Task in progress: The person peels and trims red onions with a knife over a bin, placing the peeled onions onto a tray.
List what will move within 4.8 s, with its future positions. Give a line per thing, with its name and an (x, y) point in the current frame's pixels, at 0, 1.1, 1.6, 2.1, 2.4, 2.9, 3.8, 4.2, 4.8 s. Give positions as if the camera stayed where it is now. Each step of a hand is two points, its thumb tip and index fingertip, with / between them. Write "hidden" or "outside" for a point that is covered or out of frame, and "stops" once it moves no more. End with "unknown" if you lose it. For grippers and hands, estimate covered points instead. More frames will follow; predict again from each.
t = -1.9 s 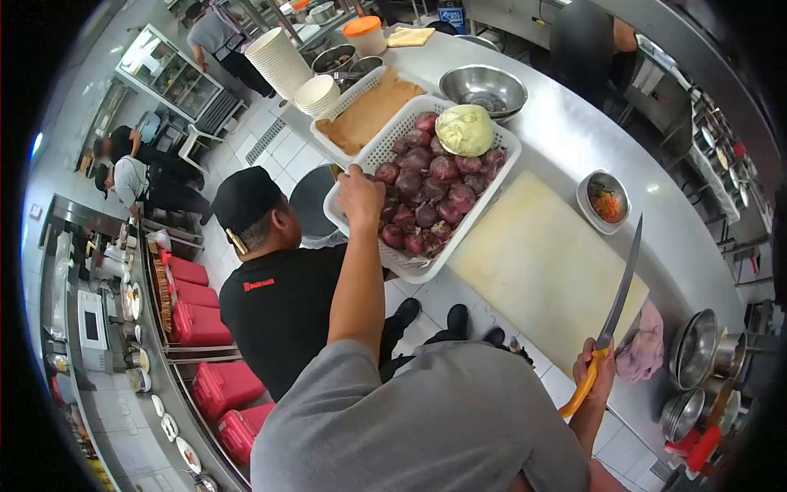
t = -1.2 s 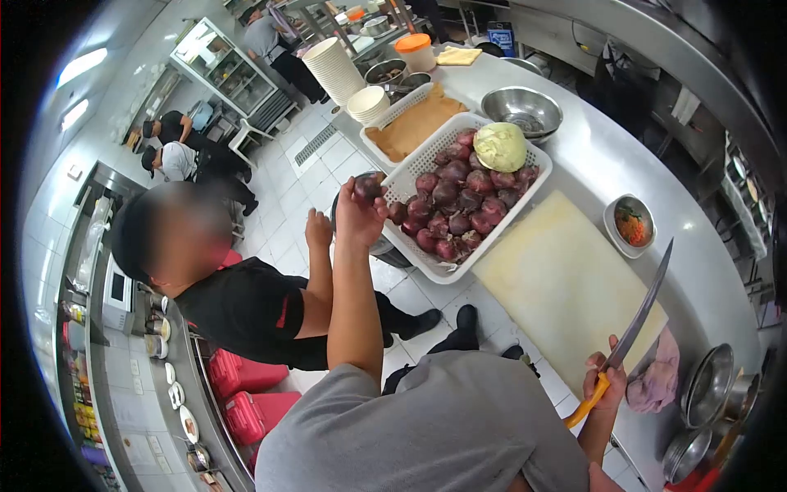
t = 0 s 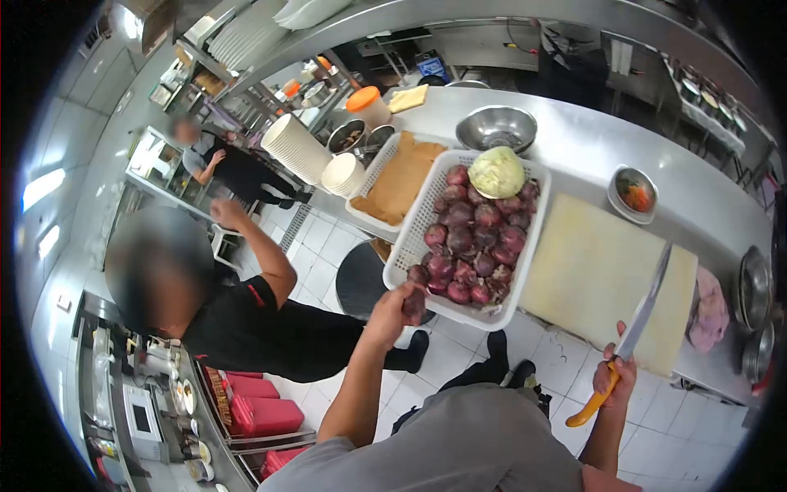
long knife with yellow handle: (628, 342) (570, 448) (402, 350) (299, 322) (293, 307) (290, 288) (281, 269) stops
small red onion: (413, 304) hidden (354, 347) (301, 315) (303, 297) (303, 280) (289, 263) (290, 265) (293, 269)
left hand: (407, 282)/(425, 296) (418, 278)/(417, 285) (343, 328)/(358, 339) (295, 303)/(303, 313) (293, 282)/(307, 291) (295, 270)/(306, 277) (285, 252)/(290, 260) (283, 255)/(292, 261) (287, 262)/(297, 266)
right hand: (618, 359)/(618, 327) (537, 473)/(555, 440) (411, 380)/(413, 354) (310, 342)/(312, 320) (297, 324)/(305, 295) (295, 303)/(298, 277) (285, 285)/(292, 265) stops

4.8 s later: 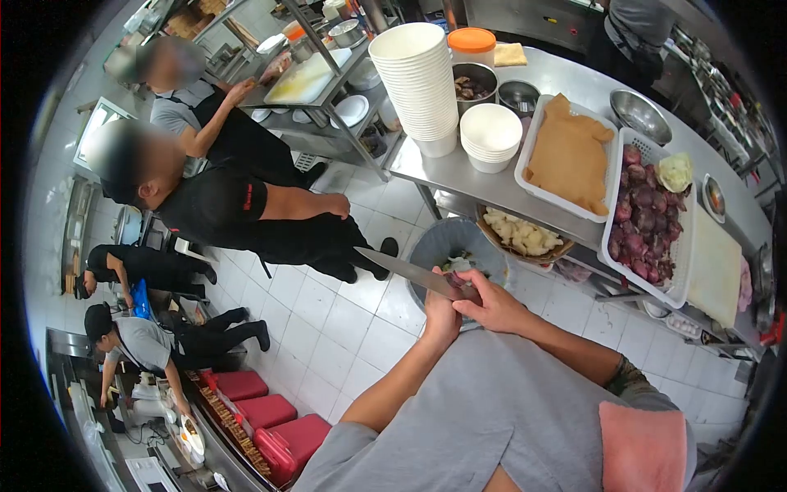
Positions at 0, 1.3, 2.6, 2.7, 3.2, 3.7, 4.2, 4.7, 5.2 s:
long knife with yellow handle: (430, 280) (481, 284) (456, 302) (454, 302) (448, 300) (441, 303) (435, 288) (467, 280) (485, 278)
left hand: (436, 270)/(455, 275) (447, 272)/(465, 280) (425, 268)/(451, 273) (420, 267)/(452, 274) (423, 274)/(453, 278) (412, 274)/(444, 276) (424, 276)/(449, 276) (430, 271)/(457, 277) (429, 269)/(446, 271)
right hand: (458, 306)/(458, 275) (487, 283)/(476, 282) (473, 325)/(470, 289) (473, 326)/(469, 289) (466, 323)/(462, 282) (466, 327)/(461, 287) (458, 313)/(458, 284) (475, 283)/(467, 287) (491, 267)/(482, 277)

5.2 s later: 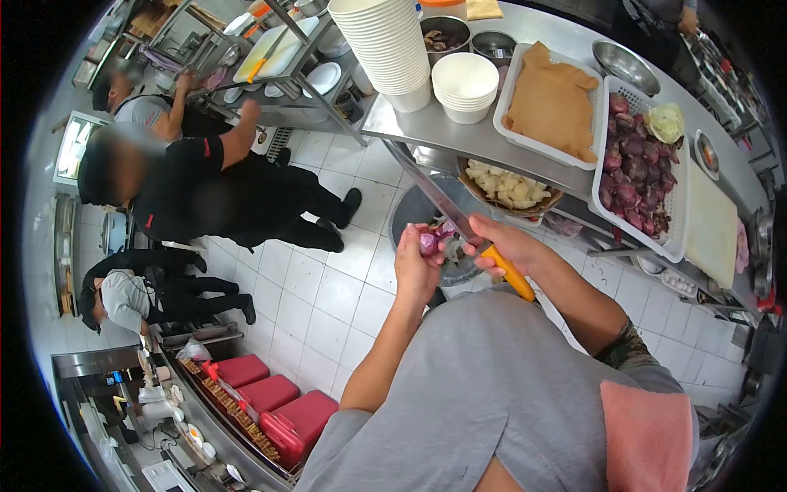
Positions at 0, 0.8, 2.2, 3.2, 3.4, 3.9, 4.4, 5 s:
long knife with yellow handle: (467, 230) (420, 257) (449, 238) (425, 252) (423, 259) (425, 258) (430, 248) (440, 235)
right hand: (473, 218)/(464, 230) (446, 278)/(438, 234) (458, 252)/(451, 230) (449, 274)/(441, 233) (447, 278)/(437, 239) (449, 277)/(439, 240) (453, 266)/(448, 227) (456, 250)/(445, 227)

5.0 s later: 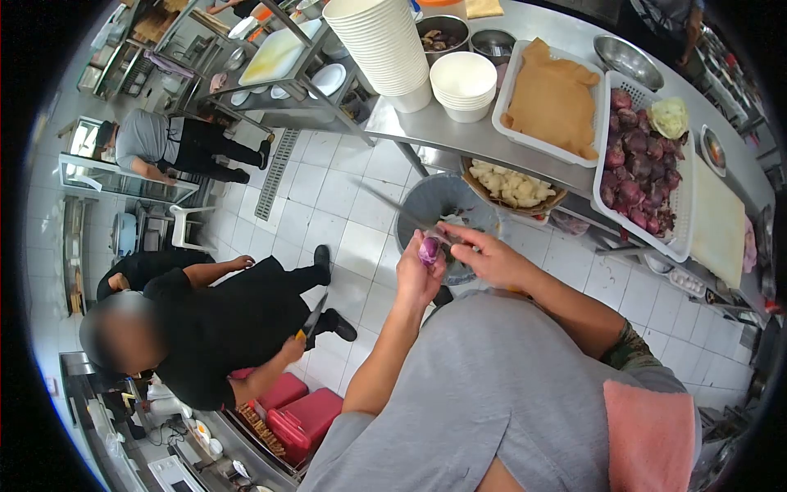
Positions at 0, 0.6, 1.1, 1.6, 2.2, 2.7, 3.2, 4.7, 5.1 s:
long knife with yellow handle: (437, 235) (452, 230) (446, 238) (449, 233) (446, 244) (445, 245) (455, 240) (450, 230) (472, 221)
small red onion: (429, 250) (430, 244) (426, 238) (425, 235) (425, 230) (435, 237) (436, 240) (418, 254) (470, 204)
left hand: (417, 233)/(430, 239) (432, 245)/(430, 228) (437, 239)/(426, 223) (427, 235)/(424, 217) (421, 235)/(427, 218) (426, 240)/(438, 226) (436, 240)/(437, 227) (414, 255)/(419, 234) (428, 228)/(433, 219)
right hand: (452, 250)/(442, 227) (461, 238)/(457, 221) (458, 249)/(442, 229) (457, 238)/(445, 222) (462, 253)/(452, 226) (456, 254)/(446, 228) (464, 249)/(450, 237) (458, 236)/(449, 229) (485, 232)/(476, 229)

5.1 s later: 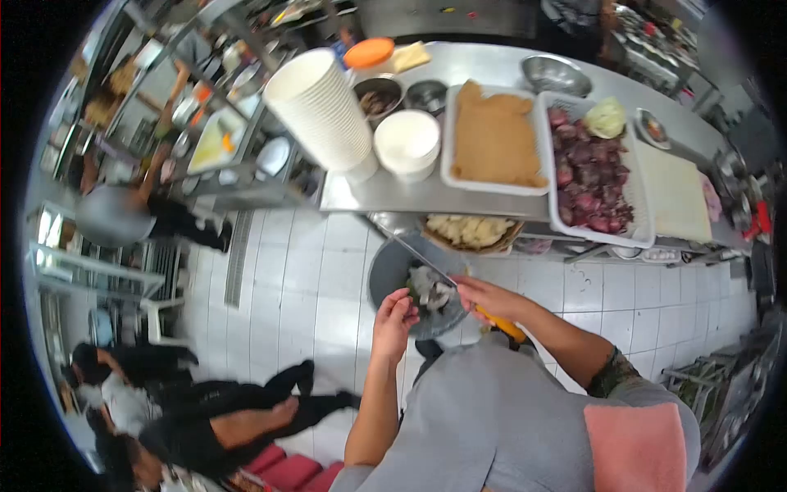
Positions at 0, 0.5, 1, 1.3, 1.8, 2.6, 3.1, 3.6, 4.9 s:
long knife with yellow handle: (445, 278) (636, 232) (658, 203) (598, 213) (459, 313) (414, 297) (441, 290) (455, 326) (425, 309)
small red onion: (439, 263) (482, 191) (514, 133) stops
larger red onion: hidden hidden hidden (551, 180) (406, 291) (424, 298) (403, 321) (402, 313) (422, 316)
left hand: (405, 296)/(407, 285) (516, 150)/(511, 138) (578, 167)/(583, 155) (541, 176)/(547, 162) (375, 287)/(406, 277) (397, 302)/(414, 291) (376, 319)/(400, 310) (369, 310)/(401, 300) (396, 312)/(419, 301)
right hand: (460, 286)/(450, 284) (652, 254)/(621, 245) (671, 222)/(645, 213) (616, 242)/(610, 205) (487, 331)/(473, 296) (434, 315)/(425, 288) (437, 291)/(441, 291) (475, 340)/(464, 312) (438, 315)/(434, 305)

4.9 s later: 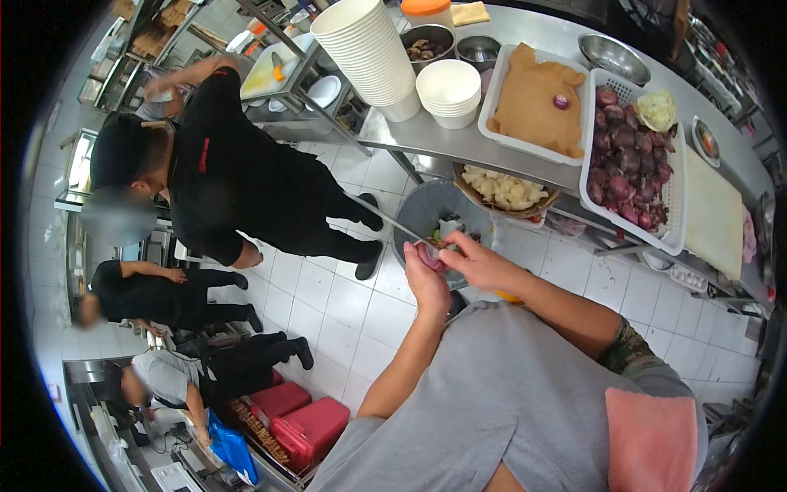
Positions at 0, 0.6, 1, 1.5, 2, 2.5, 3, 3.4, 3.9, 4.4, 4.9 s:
long knife with yellow handle: (430, 246) (461, 229) (436, 256) (439, 260) (436, 265) (426, 254) (434, 241) (439, 232) (448, 223) (450, 234) (446, 246)
left hand: (404, 245)/(429, 239) (392, 233)/(414, 230) (401, 237)/(418, 235) (414, 237)/(428, 237) (419, 240)/(433, 244) (421, 245)/(435, 245) (406, 240)/(419, 241) (402, 236)/(420, 234) (429, 250)/(418, 237) stops
right hand: (441, 254)/(441, 246) (461, 219)/(456, 233) (455, 272)/(444, 238) (459, 278)/(449, 247) (460, 283)/(448, 250) (456, 272)/(445, 240) (450, 245)/(433, 245) (448, 234)/(436, 235) (447, 221)/(441, 215) (451, 231)/(439, 225) (448, 245)/(433, 231)

